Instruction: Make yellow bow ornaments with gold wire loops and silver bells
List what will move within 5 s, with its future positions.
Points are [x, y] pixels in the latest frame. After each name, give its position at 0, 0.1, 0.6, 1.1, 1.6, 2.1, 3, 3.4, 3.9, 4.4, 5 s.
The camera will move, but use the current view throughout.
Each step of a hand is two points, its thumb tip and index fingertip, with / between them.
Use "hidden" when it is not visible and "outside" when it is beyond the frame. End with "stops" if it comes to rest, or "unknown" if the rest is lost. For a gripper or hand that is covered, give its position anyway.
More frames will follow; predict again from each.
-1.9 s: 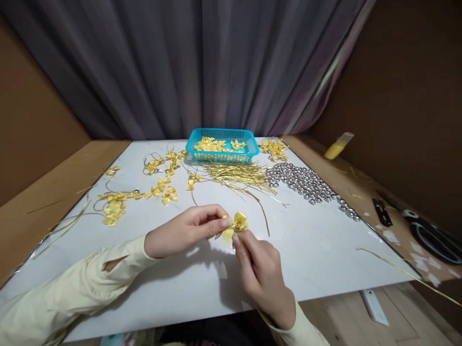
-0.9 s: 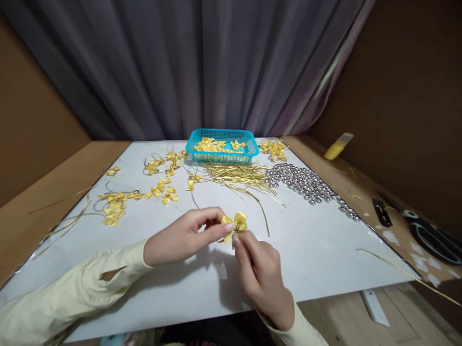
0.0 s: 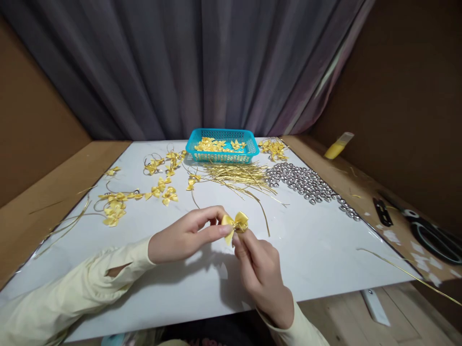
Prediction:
yellow bow with gold loop and bell: [235, 225] [235, 225] [232, 223] [231, 221] [225, 221] [224, 233] [227, 238] [227, 239] [228, 240] [228, 240] [228, 231]
sewing needle with thread: hidden hidden hidden hidden [236, 214] [245, 197] [263, 167] [291, 162] [305, 163] [302, 159] [304, 166]
left hand: [230, 225]/[226, 237] [230, 225]/[226, 237] [229, 222]/[225, 231] [230, 222]/[224, 229] [225, 221]/[221, 227] [224, 229]/[218, 230] [226, 240]/[222, 240] [226, 242]/[221, 241] [226, 243]/[222, 242] [227, 244]/[222, 243] [231, 233]/[223, 236]
right hand: [237, 240]/[234, 255] [237, 240]/[234, 255] [234, 238]/[232, 251] [234, 237]/[233, 247] [237, 213]/[243, 221] [214, 221]/[230, 228] [262, 165]/[274, 185] [297, 148]/[304, 172] [312, 142]/[320, 165] [308, 147]/[307, 163] [313, 139]/[315, 161]

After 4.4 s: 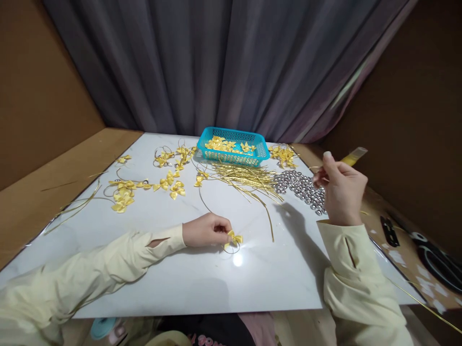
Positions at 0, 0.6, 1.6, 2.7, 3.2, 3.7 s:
yellow bow with gold loop and bell: [234, 239] [235, 231] [238, 228] [245, 230] [244, 241] [243, 238]
left hand: [233, 243]/[227, 241] [238, 233]/[230, 235] [236, 229]/[235, 234] [242, 240]/[246, 217] [243, 241]/[239, 235] [244, 242]/[237, 232]
right hand: [326, 157]/[323, 172] [336, 150]/[334, 171] [238, 239]/[237, 247] [248, 238]/[249, 243] [248, 243]/[249, 250] [248, 245]/[250, 252]

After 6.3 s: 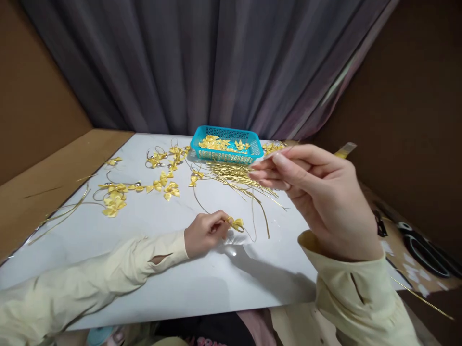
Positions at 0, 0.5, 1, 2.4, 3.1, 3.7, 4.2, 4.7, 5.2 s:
yellow bow with gold loop and bell: [235, 224] [235, 222] [233, 220] [229, 219] [230, 225] [232, 224] [229, 221] [228, 215] [227, 214]
sewing needle with thread: [282, 152] [243, 139] [257, 201] [260, 224] hidden hidden [239, 254] [256, 271] [322, 252]
left hand: [229, 222]/[230, 229] [227, 223]/[231, 227] [227, 221]/[228, 225] [227, 216]/[223, 226] [226, 226]/[227, 233] [226, 225]/[226, 233] [223, 220]/[225, 227] [223, 215]/[222, 223] [224, 213]/[222, 221]
right hand: [277, 160]/[271, 160] [248, 136]/[245, 136] [261, 202]/[262, 204] [263, 229]/[258, 223] [238, 233]/[233, 243] [238, 231]/[233, 235] [235, 296]/[242, 291] [277, 284]/[265, 276] [355, 283]/[352, 273]

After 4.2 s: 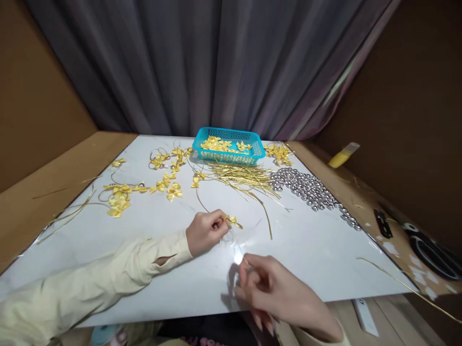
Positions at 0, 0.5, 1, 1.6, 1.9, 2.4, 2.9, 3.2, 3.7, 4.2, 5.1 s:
yellow bow with gold loop and bell: [231, 221] [230, 215] [229, 215] [231, 215] [231, 213] [225, 209] [233, 219] [236, 223] [240, 228] stops
sewing needle with thread: [242, 254] [259, 270] [325, 252] [296, 270] [276, 254] [302, 242] [233, 238] [236, 232] hidden hidden hidden
left hand: [225, 221]/[227, 227] [225, 215]/[224, 223] [226, 213]/[224, 221] [229, 214]/[226, 223] [229, 212]/[225, 222] [226, 205]/[224, 215] [231, 217]/[229, 234] [232, 223]/[235, 238] [236, 229]/[237, 247] [234, 232]/[238, 239] [237, 229]/[239, 228]
right hand: [238, 295]/[244, 290] [279, 284]/[267, 276] [357, 283]/[354, 273] [299, 264]/[294, 253] [287, 253]/[279, 247] [310, 243]/[303, 231] [234, 243]/[229, 242] [239, 238]/[235, 232] [238, 238]/[234, 238] [235, 242]/[230, 247] [240, 238]/[234, 233]

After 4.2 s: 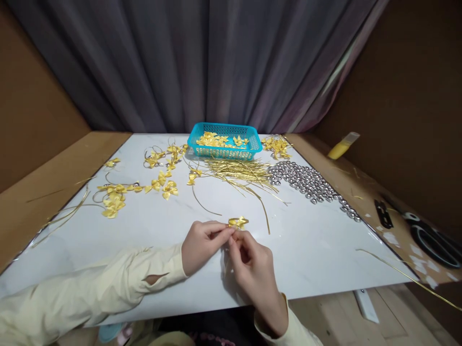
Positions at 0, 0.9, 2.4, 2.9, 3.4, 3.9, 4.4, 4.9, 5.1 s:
yellow bow with gold loop and bell: [238, 224] [236, 223] [249, 223] [250, 233] [249, 240] [247, 230] [247, 226] stops
sewing needle with thread: hidden hidden hidden hidden hidden [250, 253] [248, 248] [250, 243] [249, 242]
left hand: [232, 229]/[236, 236] [235, 226]/[237, 225] [247, 217]/[247, 222] [246, 208]/[239, 229] [256, 242]/[244, 257] [256, 232]/[240, 246] [252, 228]/[239, 241] stops
right hand: [233, 240]/[229, 245] [238, 235]/[233, 231] [250, 233]/[246, 235] [253, 241]/[247, 242] [252, 248]/[247, 255] [258, 255]/[252, 258] [253, 245]/[256, 251] [254, 244]/[251, 242] [252, 246]/[247, 241]

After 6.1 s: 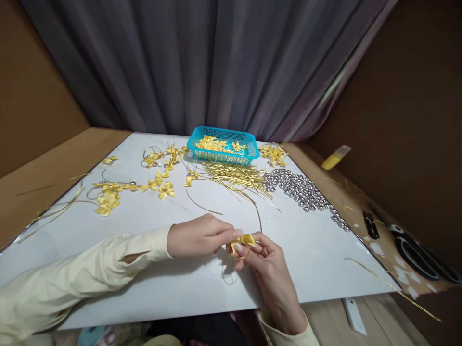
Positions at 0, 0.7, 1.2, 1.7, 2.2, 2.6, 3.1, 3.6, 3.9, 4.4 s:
yellow bow with gold loop and bell: [243, 242] [243, 237] [241, 236] [244, 230] [243, 236] [241, 241] [237, 236] [236, 235] [240, 237] [237, 239]
left hand: [239, 233]/[229, 254] [238, 233]/[236, 246] [238, 235]/[236, 248] [237, 233]/[235, 246] [235, 234]/[243, 240] [233, 245]/[241, 250] [234, 237]/[239, 244] [233, 236]/[236, 241] [232, 239]/[237, 244] [236, 236]/[232, 247]
right hand: [237, 246]/[241, 247] [237, 242]/[243, 229] [236, 240]/[250, 230] [236, 238]/[251, 228] [241, 241]/[246, 221] [236, 244]/[237, 236] [231, 243]/[239, 226] [231, 243]/[243, 224] [230, 245]/[239, 230] [224, 246]/[231, 234]

